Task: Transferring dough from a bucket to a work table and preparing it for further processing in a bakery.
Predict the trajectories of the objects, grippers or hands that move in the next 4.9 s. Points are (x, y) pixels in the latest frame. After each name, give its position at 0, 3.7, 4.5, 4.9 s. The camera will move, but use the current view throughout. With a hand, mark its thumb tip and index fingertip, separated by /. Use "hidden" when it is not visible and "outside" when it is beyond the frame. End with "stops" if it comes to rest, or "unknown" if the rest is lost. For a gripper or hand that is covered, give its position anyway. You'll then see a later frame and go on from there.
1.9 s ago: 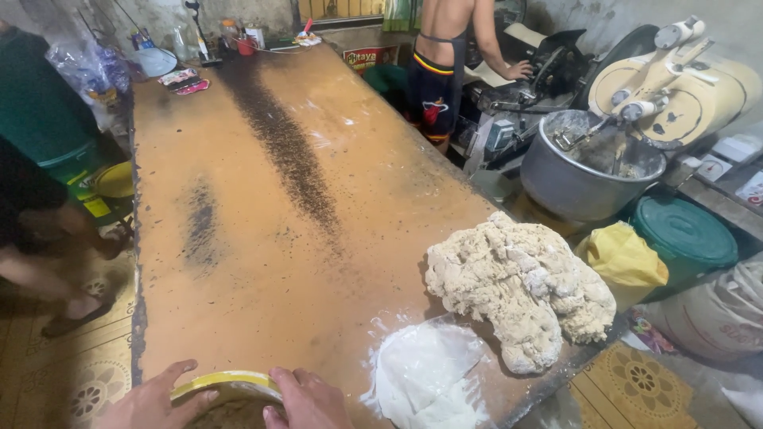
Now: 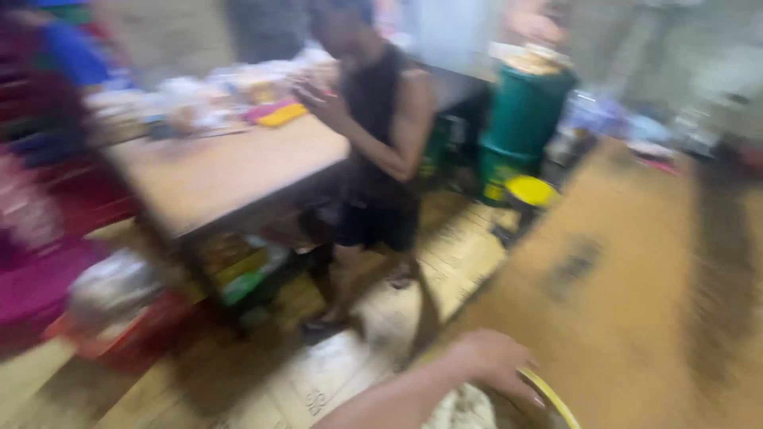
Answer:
left hand: (543, 402)/(535, 367) (495, 405)/(507, 373) (527, 400)/(527, 365) (525, 401)/(524, 364)

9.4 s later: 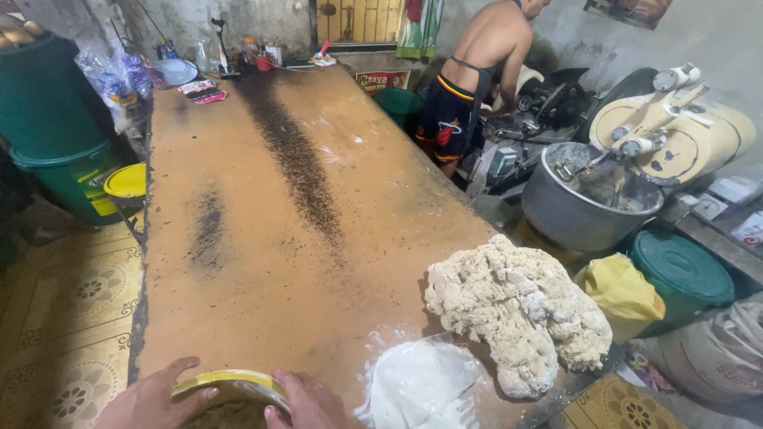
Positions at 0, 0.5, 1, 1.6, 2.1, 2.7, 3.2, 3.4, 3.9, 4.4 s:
right hand: (269, 409)/(277, 374) (267, 409)/(277, 374) (273, 407)/(278, 374) (277, 385)/(276, 381) (270, 409)/(275, 379) stops

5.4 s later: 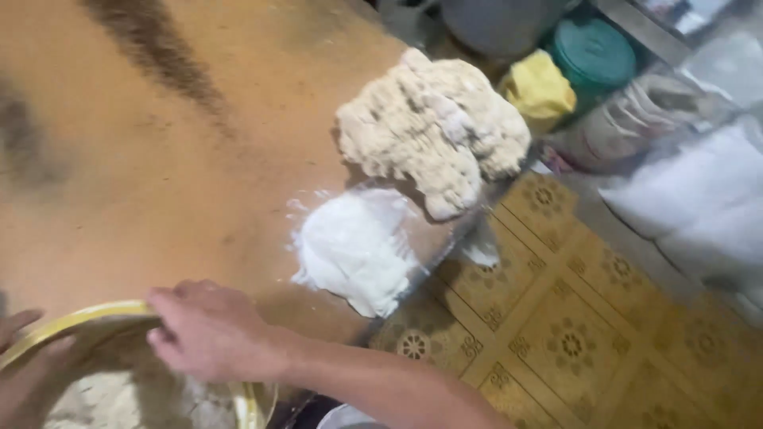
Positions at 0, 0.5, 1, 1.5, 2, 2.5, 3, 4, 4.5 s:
right hand: (148, 333)/(158, 316) (151, 329)/(151, 302) (147, 335)/(151, 311) (145, 329)/(145, 299) (149, 328)/(146, 293) stops

